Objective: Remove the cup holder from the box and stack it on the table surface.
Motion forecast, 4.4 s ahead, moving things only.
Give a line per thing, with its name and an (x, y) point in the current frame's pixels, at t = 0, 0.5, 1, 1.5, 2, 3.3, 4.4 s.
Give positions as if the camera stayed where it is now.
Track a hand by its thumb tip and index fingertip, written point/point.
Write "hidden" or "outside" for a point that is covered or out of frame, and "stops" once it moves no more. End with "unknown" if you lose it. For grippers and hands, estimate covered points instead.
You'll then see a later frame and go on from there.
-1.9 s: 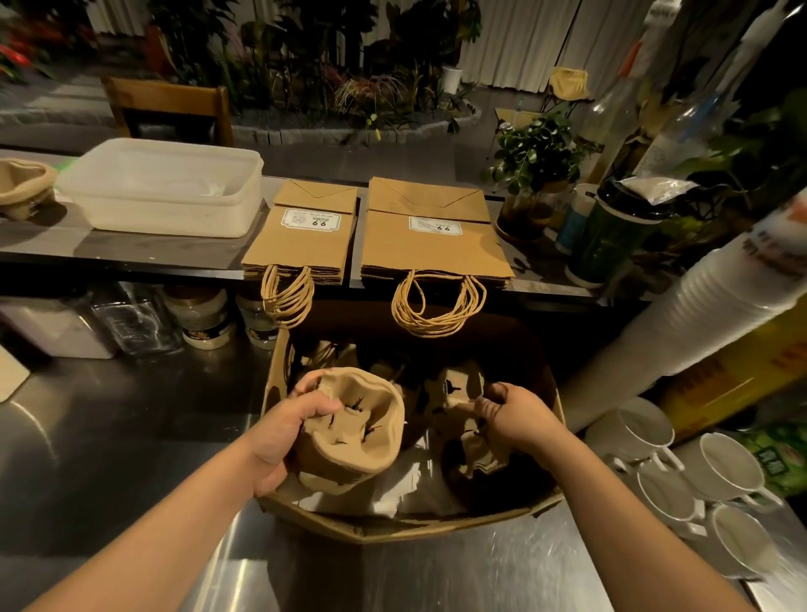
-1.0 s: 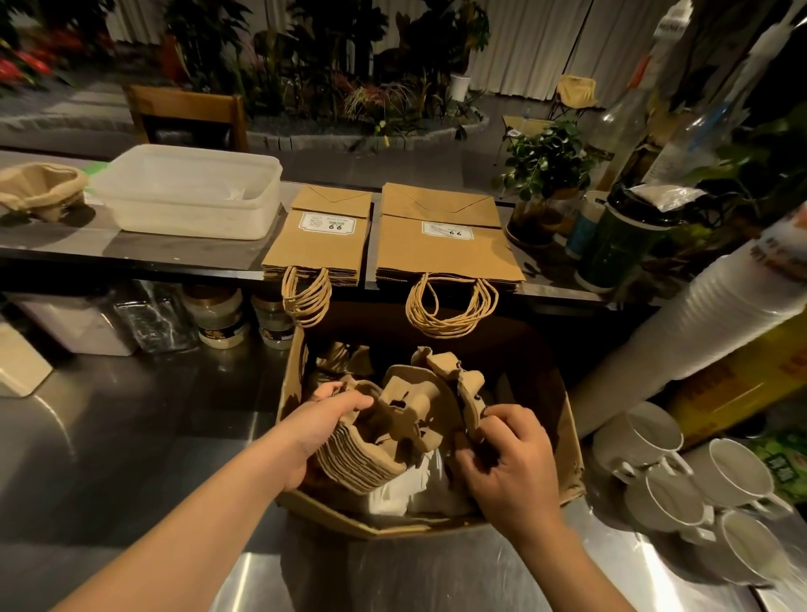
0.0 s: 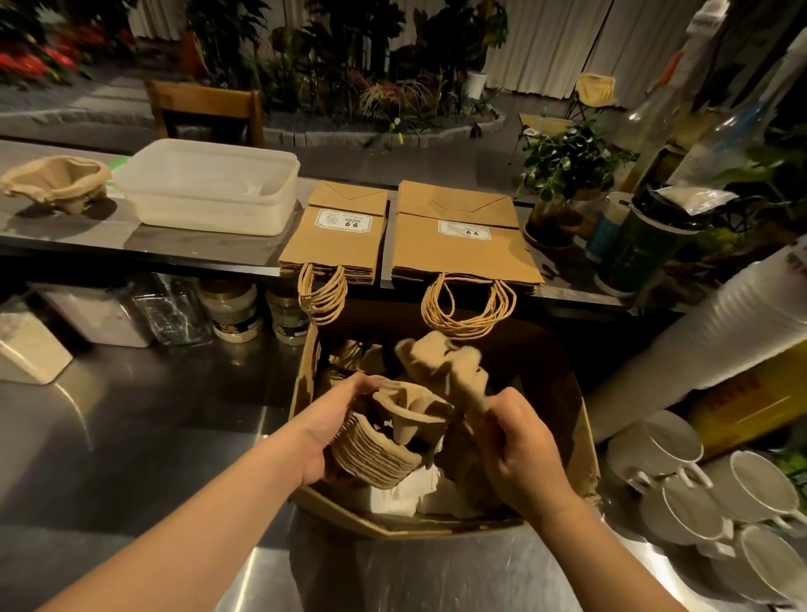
stack of pulp cup holders: (376, 445) (365, 420) (361, 401) (362, 411) (368, 423) (375, 443) (380, 435)
brown pulp cup holder: (411, 410) (404, 388) (383, 366) (386, 373) hidden hidden hidden
brown pulp cup holder: (448, 368) (475, 368) (432, 384) (424, 383) (426, 387) (406, 438) (397, 428)
brown pulp cup holder: (464, 461) (450, 482) (434, 518) (424, 506) (468, 478) (461, 478) (462, 409)
left hand: (386, 385)/(386, 413) (376, 381)/(354, 360) (374, 372)/(350, 352) (388, 382)/(359, 348) (367, 379)/(370, 365) (409, 416)/(399, 383) (392, 405)/(386, 379)
right hand: (467, 416)/(469, 418) (501, 399)/(478, 413) (461, 416)/(439, 427) (438, 401)/(420, 422) (442, 399)/(439, 388) (420, 408)/(424, 380) (467, 399)/(457, 378)

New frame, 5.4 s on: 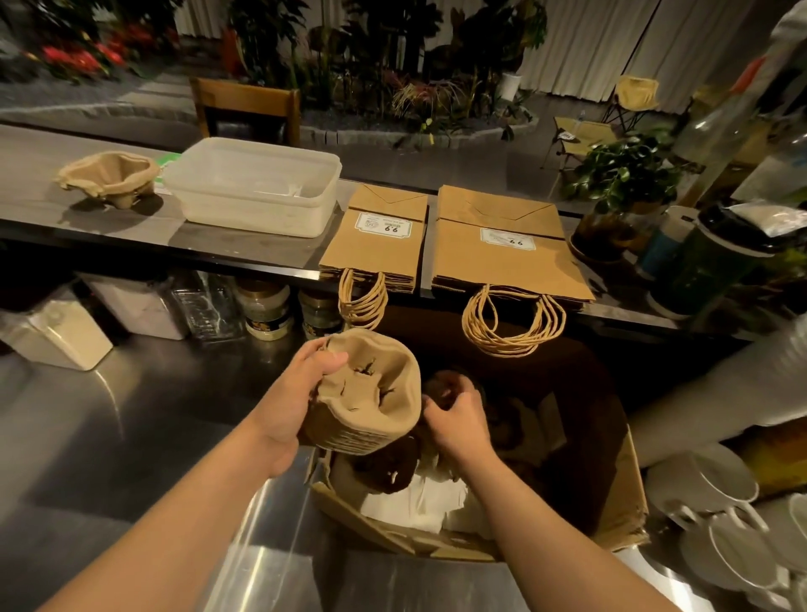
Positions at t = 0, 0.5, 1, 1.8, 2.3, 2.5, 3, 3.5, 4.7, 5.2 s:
stack of pulp cup holders: (363, 394) (323, 387) (316, 386) (331, 394) (352, 407) (370, 432) (380, 448) (380, 444) (380, 422) (370, 403)
brown pulp cup holder: hidden hidden (389, 376) (429, 399) (461, 421) (453, 440) (410, 438) (407, 428) hidden hidden
brown pulp cup holder: hidden hidden hidden (466, 405) (531, 420) (534, 418) (453, 387) (439, 377) (403, 409) hidden
left hand: (342, 357)/(354, 342) (283, 348)/(322, 347) (278, 349)/(318, 348) (300, 363)/(321, 346) (338, 381)/(342, 348) (369, 398)/(373, 367) (389, 385)/(388, 378) (396, 378)/(381, 367) (376, 390)/(377, 362) (342, 372)/(362, 355)
right hand: (421, 393)/(444, 373) (401, 420)/(395, 355) (376, 414)/(373, 346) (460, 420)/(454, 400) (557, 416)/(478, 415) (549, 407)/(464, 431) (471, 368)/(438, 391) (459, 414)/(449, 356) (451, 377)/(439, 358) (467, 415)/(499, 400)

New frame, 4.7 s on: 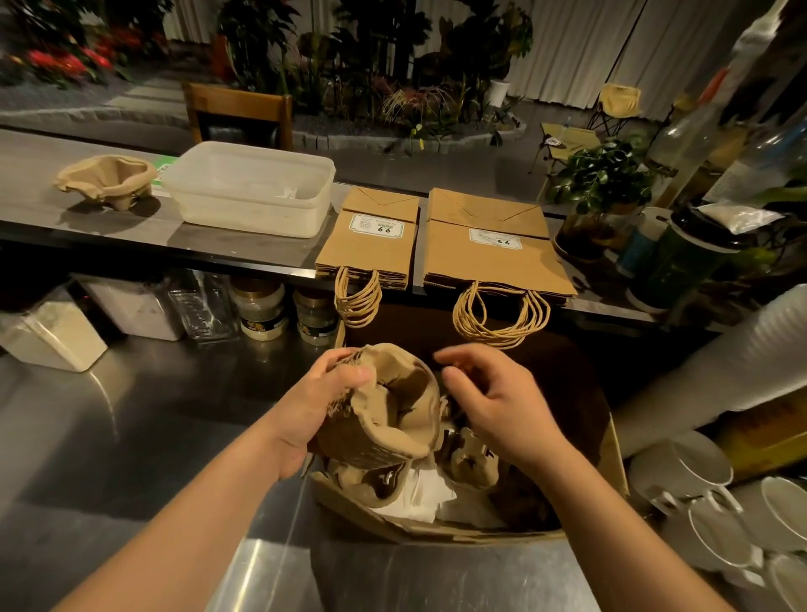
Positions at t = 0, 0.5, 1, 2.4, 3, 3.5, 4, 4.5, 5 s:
stack of pulp cup holders: (376, 410) (366, 392) (367, 394) (387, 451) (396, 456) (395, 432) (385, 430) (389, 424) (384, 422)
brown pulp cup holder: hidden (451, 389) (451, 384) (441, 415) (425, 425) (430, 401) (413, 378) (407, 379) hidden
brown pulp cup holder: hidden hidden hidden (506, 370) (450, 330) (474, 313) (445, 306) (441, 313) (432, 356)
left hand: (372, 378)/(372, 355) (340, 363)/(358, 348) (339, 364)/(355, 351) (386, 376)/(399, 413) (386, 398)/(386, 411) (390, 367)/(387, 391) (375, 375)/(391, 384) (382, 370)/(393, 387) (383, 362)/(377, 375)
right hand: (442, 366)/(431, 349) (458, 407)/(489, 393) (434, 404)/(438, 425) (479, 420)/(491, 392) (456, 396)/(447, 361) (475, 356)/(479, 318) (459, 339)/(450, 316) (451, 344)/(434, 310) (407, 410)/(399, 377)

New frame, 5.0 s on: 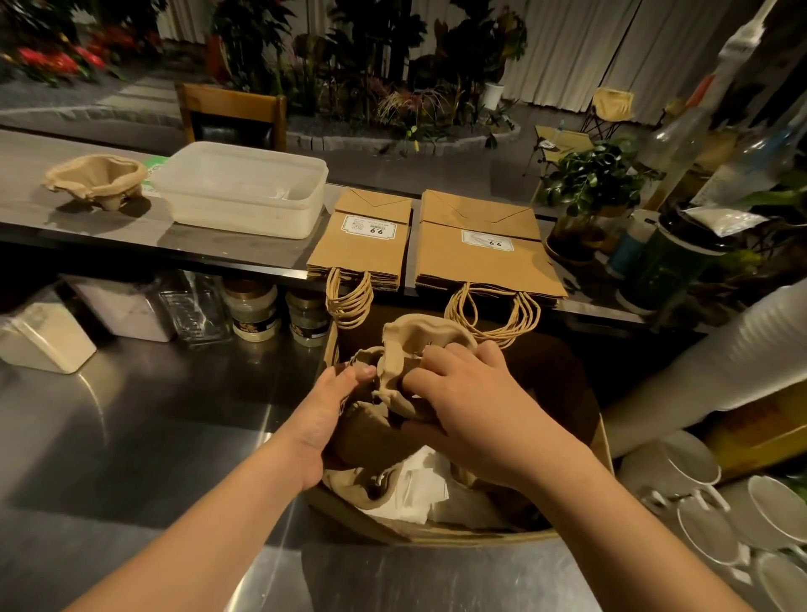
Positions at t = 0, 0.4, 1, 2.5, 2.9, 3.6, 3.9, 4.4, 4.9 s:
stack of pulp cup holders: (375, 423) (375, 427) (377, 423) (310, 390) (315, 391) (318, 381) (318, 386) (330, 387) (352, 399)
brown pulp cup holder: (422, 357) (413, 356) (424, 379) hidden hidden hidden hidden hidden hidden
brown pulp cup holder: (363, 486) (363, 486) (363, 486) (363, 486) (363, 486) (369, 471) (369, 475) (402, 456) (462, 416)
left hand: (374, 363)/(368, 376) (367, 366)/(374, 378) (377, 368)/(373, 370) (248, 353)/(307, 360) (259, 352)/(311, 358) (269, 345)/(326, 347) (264, 338)/(318, 344) (278, 346)/(335, 351) (326, 364)/(349, 356)
right hand: (397, 411)/(390, 378) (416, 410)/(394, 385) (404, 431)/(403, 415) (438, 388)/(460, 388) (460, 383)/(460, 398) (406, 462)/(400, 436) (403, 475)/(397, 467) (413, 434)/(407, 430) (463, 396)/(435, 398)

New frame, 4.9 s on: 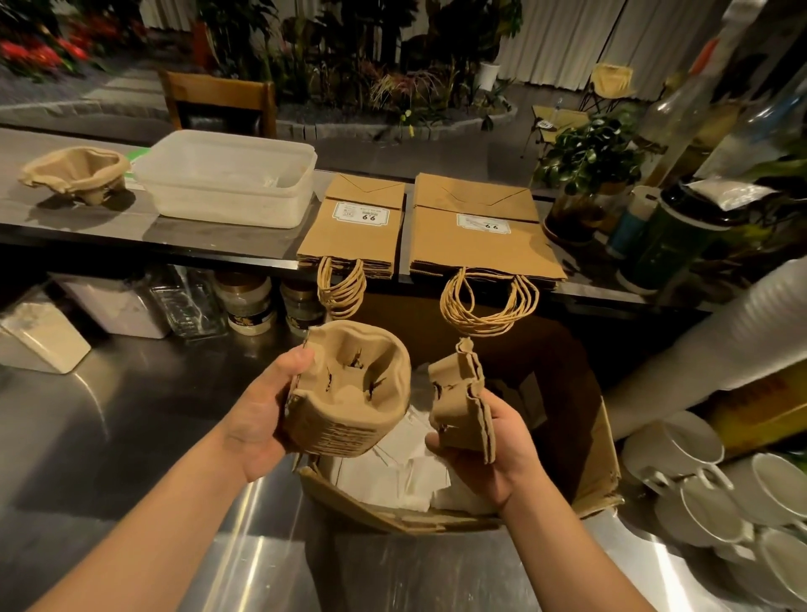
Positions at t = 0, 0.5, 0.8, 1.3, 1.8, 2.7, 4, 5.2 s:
stack of pulp cup holders: (347, 391) (357, 414) (353, 415) (346, 391) (272, 360) (293, 364) (378, 422) (386, 415)
brown pulp cup holder: (462, 404) (414, 392) (401, 393) (360, 381) hidden hidden hidden hidden
brown pulp cup holder: hidden hidden hidden hidden (360, 363) (392, 365) (439, 345) (396, 380)
left hand: (317, 356)/(343, 347) (358, 383)/(359, 345) (361, 385)/(363, 348) (326, 368)/(340, 339) (236, 343)/(297, 349) (248, 342)/(313, 352) (335, 390)/(374, 359) (339, 352)/(381, 375)
right hand: (462, 384)/(433, 387) (438, 359)/(417, 357) (423, 360)/(410, 344) (397, 339)/(383, 325) (388, 363)/(386, 373) (403, 388)/(399, 385) (481, 385)/(457, 390) (435, 384)/(412, 347)

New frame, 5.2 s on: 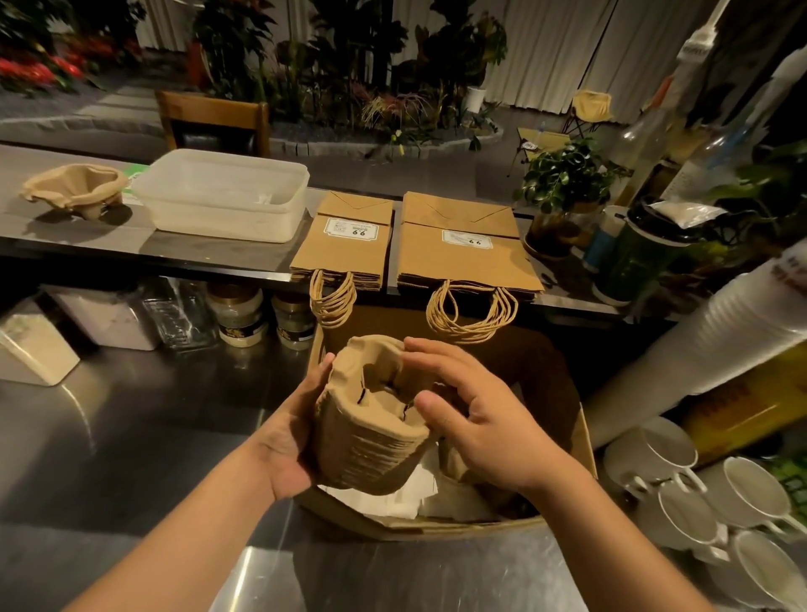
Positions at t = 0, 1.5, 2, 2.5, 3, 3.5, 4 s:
stack of pulp cup holders: (373, 419) (361, 400) (360, 402) (377, 407) (393, 419) (388, 423) (393, 417)
brown pulp cup holder: hidden (461, 405) (456, 397) (464, 386) (481, 374) (426, 380) (427, 374)
brown pulp cup holder: hidden (465, 458) (465, 454) (477, 442) (503, 437) (499, 448) (495, 460)
left hand: (329, 358)/(368, 381) (312, 379)/(352, 378) (310, 380)/(348, 378) (331, 366)/(361, 373) (382, 382)/(381, 378) (389, 381)/(367, 371) (373, 378)/(372, 368)
right hand: (419, 387)/(397, 353) (452, 427)/(467, 432) (490, 406)/(494, 381) (478, 390)/(479, 400) (493, 401)/(505, 415) (418, 423)/(415, 378) (456, 414)/(433, 387)

